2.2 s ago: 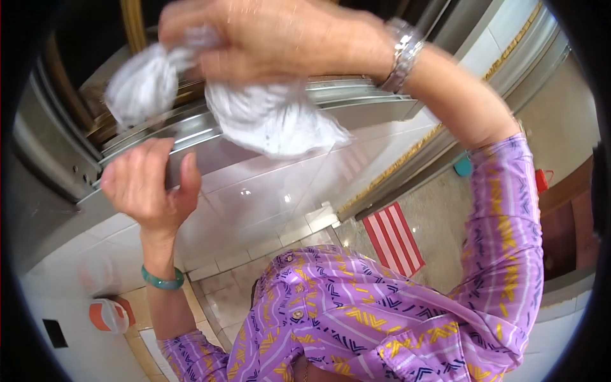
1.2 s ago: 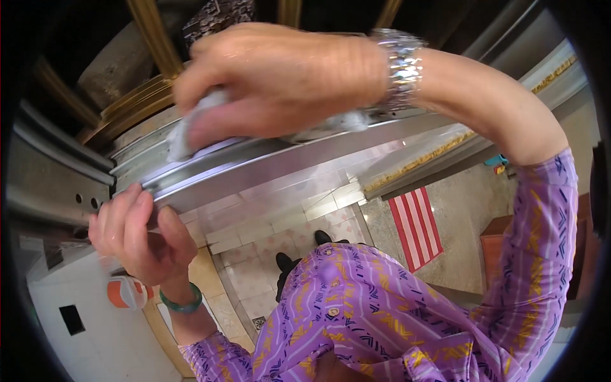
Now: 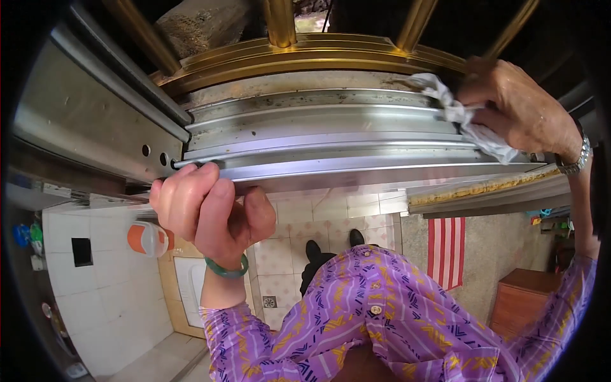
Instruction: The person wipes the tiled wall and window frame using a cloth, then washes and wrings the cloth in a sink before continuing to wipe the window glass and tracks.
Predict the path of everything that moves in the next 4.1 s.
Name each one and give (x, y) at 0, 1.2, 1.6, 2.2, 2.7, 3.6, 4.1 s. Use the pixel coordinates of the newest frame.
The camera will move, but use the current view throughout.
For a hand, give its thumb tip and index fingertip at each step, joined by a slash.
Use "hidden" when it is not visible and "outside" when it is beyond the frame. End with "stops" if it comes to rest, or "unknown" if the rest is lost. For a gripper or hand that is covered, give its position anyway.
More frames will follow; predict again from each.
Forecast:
white cleaning cloth: (464, 117) (290, 125) (319, 144) (506, 118) (343, 131) (466, 70) (391, 10)
left hand: (228, 190)/(222, 180) (247, 175)/(204, 197) (224, 177)/(173, 212) (235, 193)/(181, 212) (228, 177)/(183, 181) (333, 154)/(270, 105) outside
right hand: (480, 114)/(466, 108) (287, 107)/(302, 106) (295, 117)/(298, 119) (520, 120)/(510, 119) (269, 111)/(240, 124) (469, 1)/(452, 0) outside/(484, 7)

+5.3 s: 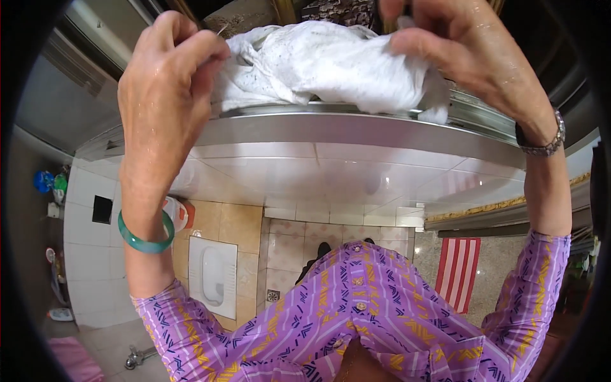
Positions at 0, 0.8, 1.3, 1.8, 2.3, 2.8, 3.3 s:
white cleaning cloth: (323, 67) (321, 30) (426, 65) (396, 39) (478, 87) (446, 69) (412, 34)
left hand: (209, 58)/(210, 46) (201, 119)/(203, 102) (274, 97)/(267, 88) (272, 95)/(262, 85) (239, 99)/(239, 85) (227, 111)/(222, 93) (263, 45)/outside
right hand: (397, 49)/(399, 35) (272, 95)/(270, 105) (508, 125)/(480, 119) (376, 100)/(373, 95) (517, 132)/(502, 134) (386, 129)/(392, 123) outside

